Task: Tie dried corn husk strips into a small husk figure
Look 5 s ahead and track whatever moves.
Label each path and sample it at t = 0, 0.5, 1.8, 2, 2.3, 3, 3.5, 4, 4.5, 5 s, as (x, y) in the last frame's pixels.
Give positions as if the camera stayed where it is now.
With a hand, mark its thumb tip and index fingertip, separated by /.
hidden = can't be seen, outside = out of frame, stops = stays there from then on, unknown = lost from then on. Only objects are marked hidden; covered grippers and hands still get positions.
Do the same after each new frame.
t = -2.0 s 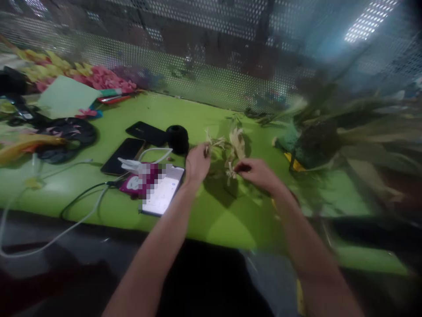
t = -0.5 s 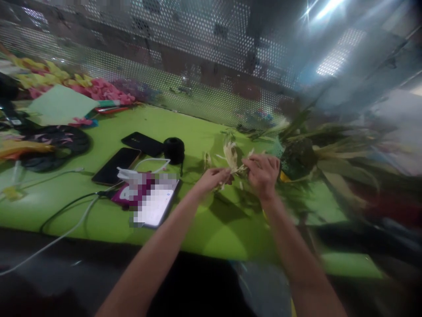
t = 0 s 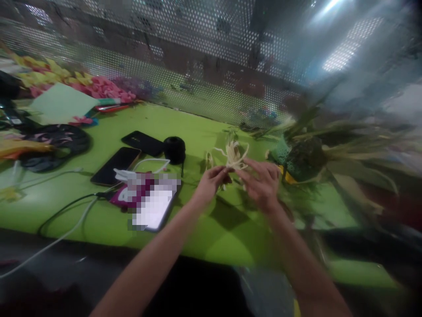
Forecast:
knotted bunch of thin corn husk strips: (233, 166) (233, 167) (235, 170) (236, 173) (238, 175) stops
left hand: (229, 169)/(233, 171) (227, 171)/(231, 173) (235, 175)/(238, 176) (236, 177)/(240, 176) (238, 180)/(241, 178) (237, 177)/(237, 183) (236, 179)/(237, 180) (236, 177)/(238, 178) (236, 176)/(235, 178) (235, 177)/(234, 180)
right hand: (246, 178)/(236, 173) (240, 176)/(240, 169) (252, 169)/(240, 173) (240, 174)/(239, 173) (243, 176)/(240, 175) (241, 175)/(242, 175) (243, 177)/(240, 177) (244, 176)/(243, 176) (241, 178)/(241, 178) (241, 178)/(240, 179)

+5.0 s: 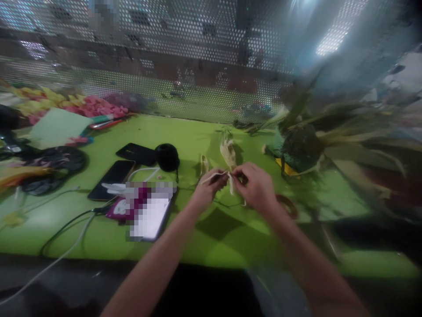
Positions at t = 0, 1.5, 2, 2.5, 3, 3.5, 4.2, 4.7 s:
left hand: (228, 176)/(228, 179) (230, 175)/(230, 179) (229, 173)/(229, 177) (223, 171)/(222, 175) (223, 170)/(222, 175) (228, 177)/(231, 179) stops
right hand: (234, 176)/(234, 177) (234, 175)/(235, 176) (238, 170)/(241, 168) (250, 170)/(252, 168) (239, 172)/(239, 177) (234, 176)/(232, 175) stops

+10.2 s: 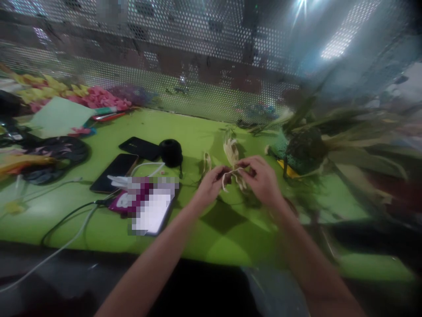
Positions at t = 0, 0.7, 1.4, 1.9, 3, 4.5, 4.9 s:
right hand: (240, 170)/(236, 167) (239, 171)/(241, 166) (247, 161)/(250, 162) (261, 158)/(269, 147) (237, 178)/(237, 177) (237, 177)/(235, 174) (237, 169)/(239, 168)

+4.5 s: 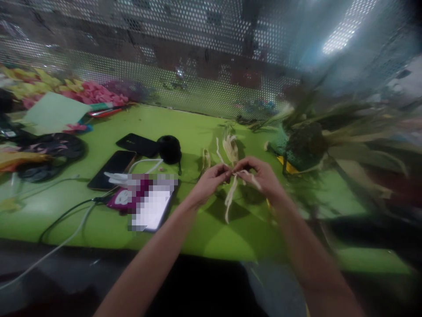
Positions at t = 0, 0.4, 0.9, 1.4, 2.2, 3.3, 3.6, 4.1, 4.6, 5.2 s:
right hand: (236, 174)/(234, 171) (237, 165)/(238, 165) (233, 171)/(235, 169) (234, 173)/(235, 168) (235, 174)/(238, 174) (237, 176)/(234, 177) (237, 175)/(238, 174) (237, 170)/(235, 171) (235, 167)/(238, 170) (244, 165)/(245, 166)

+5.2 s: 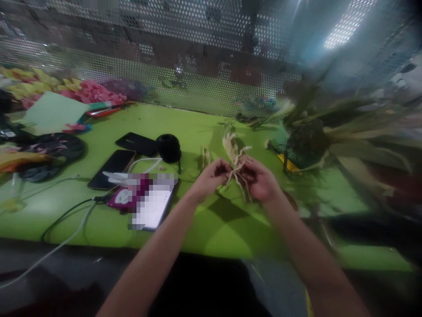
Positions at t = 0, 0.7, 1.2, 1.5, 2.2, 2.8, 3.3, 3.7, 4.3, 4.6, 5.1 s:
knotted bunch of thin corn husk strips: (235, 172) (233, 170) (236, 169) (236, 171) (233, 167) (232, 168) (233, 169) (234, 167) (231, 169) (231, 168) (226, 170)
left hand: (232, 175)/(230, 172) (230, 172)/(229, 171) (232, 176)/(233, 173) (233, 176)/(232, 174) (227, 168)/(224, 167) (225, 167)/(221, 165) (228, 170)/(225, 169) (228, 171)/(225, 169) (223, 165)/(219, 164) (227, 169)/(224, 167) (224, 164)/(219, 163)
right hand: (244, 163)/(245, 164) (279, 146)/(277, 146) (238, 164)/(241, 164) (235, 169)/(239, 168) (236, 171)/(239, 169) (233, 171)/(235, 166) (242, 165)/(238, 153) (246, 163)/(241, 162) (238, 167)/(236, 170) (239, 170)/(236, 167) (231, 174)/(230, 174)

